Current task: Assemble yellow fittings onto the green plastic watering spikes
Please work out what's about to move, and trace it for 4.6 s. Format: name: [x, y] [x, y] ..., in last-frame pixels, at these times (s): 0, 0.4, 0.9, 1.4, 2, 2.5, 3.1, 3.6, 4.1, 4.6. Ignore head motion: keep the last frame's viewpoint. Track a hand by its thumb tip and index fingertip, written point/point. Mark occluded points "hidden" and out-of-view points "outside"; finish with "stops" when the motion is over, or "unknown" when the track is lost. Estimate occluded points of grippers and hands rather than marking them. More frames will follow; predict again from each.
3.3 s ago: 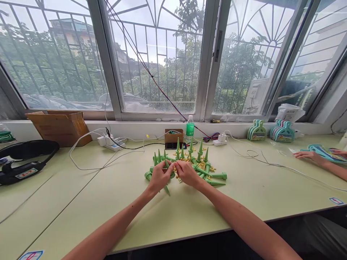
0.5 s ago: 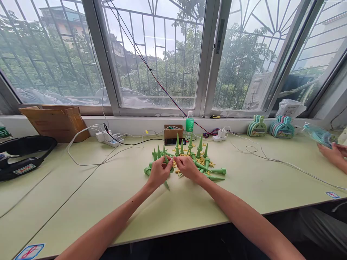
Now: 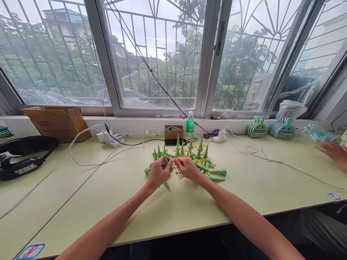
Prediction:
right hand: [175, 160]/[181, 167] [175, 158]/[178, 165] [174, 161]/[179, 168] [173, 162]/[173, 163] [173, 160]/[178, 167] [175, 159]/[178, 166] [174, 157]/[178, 165] [174, 158]/[179, 168] [174, 157]/[177, 164] [174, 157]/[179, 168]

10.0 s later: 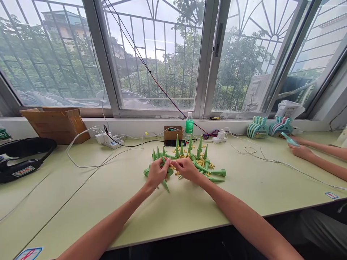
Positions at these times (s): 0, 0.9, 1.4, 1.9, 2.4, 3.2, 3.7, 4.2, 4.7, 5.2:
left hand: [172, 159]/[169, 166] [172, 160]/[170, 166] [172, 160]/[169, 166] [175, 163]/[172, 166] [177, 167]/[173, 166] [176, 162]/[172, 164] stops

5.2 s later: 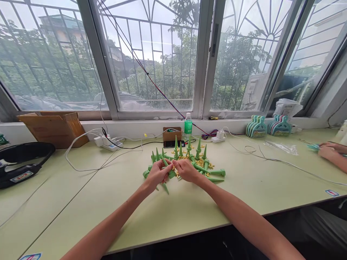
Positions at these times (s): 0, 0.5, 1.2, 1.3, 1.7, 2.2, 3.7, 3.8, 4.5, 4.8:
green plastic watering spike: [165, 163] [166, 163] [167, 164] [167, 164] [167, 163] [161, 160] [154, 154] [148, 152] [167, 150] hidden
left hand: [176, 164]/[172, 166] [175, 166]/[171, 167] [175, 167]/[172, 168] [175, 166]/[173, 167] [175, 166]/[173, 168] [168, 158]/[167, 163] [160, 154]/[158, 153] [155, 152]/[153, 152] [172, 148]/[170, 152] [172, 147]/[171, 153]
right hand: [173, 161]/[179, 171] [173, 161]/[180, 171] [173, 161]/[179, 172] [173, 161]/[179, 171] [173, 160]/[181, 170] [170, 163]/[175, 174] [165, 180]/[170, 185] [165, 181]/[170, 185] [164, 183]/[170, 186] [164, 184]/[170, 187]

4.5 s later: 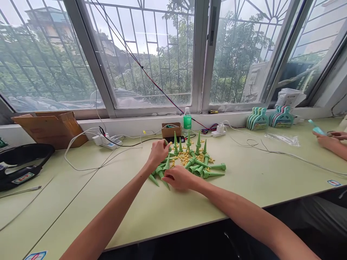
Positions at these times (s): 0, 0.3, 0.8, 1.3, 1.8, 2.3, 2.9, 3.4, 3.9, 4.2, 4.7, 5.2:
green plastic watering spike: [165, 147] hidden hidden hidden hidden hidden [171, 151] [171, 151] [171, 151] [172, 151] [173, 155] [174, 155]
left hand: [170, 144]/[169, 148] [171, 143]/[170, 150] [172, 146]/[172, 150] [173, 146]/[172, 151] [173, 145]/[171, 151] [173, 148]/[171, 153] [171, 157]/[170, 153] [166, 159]/[169, 154] [166, 159]/[168, 162] [167, 159]/[169, 161] [168, 156]/[170, 158] [171, 155]/[172, 156]

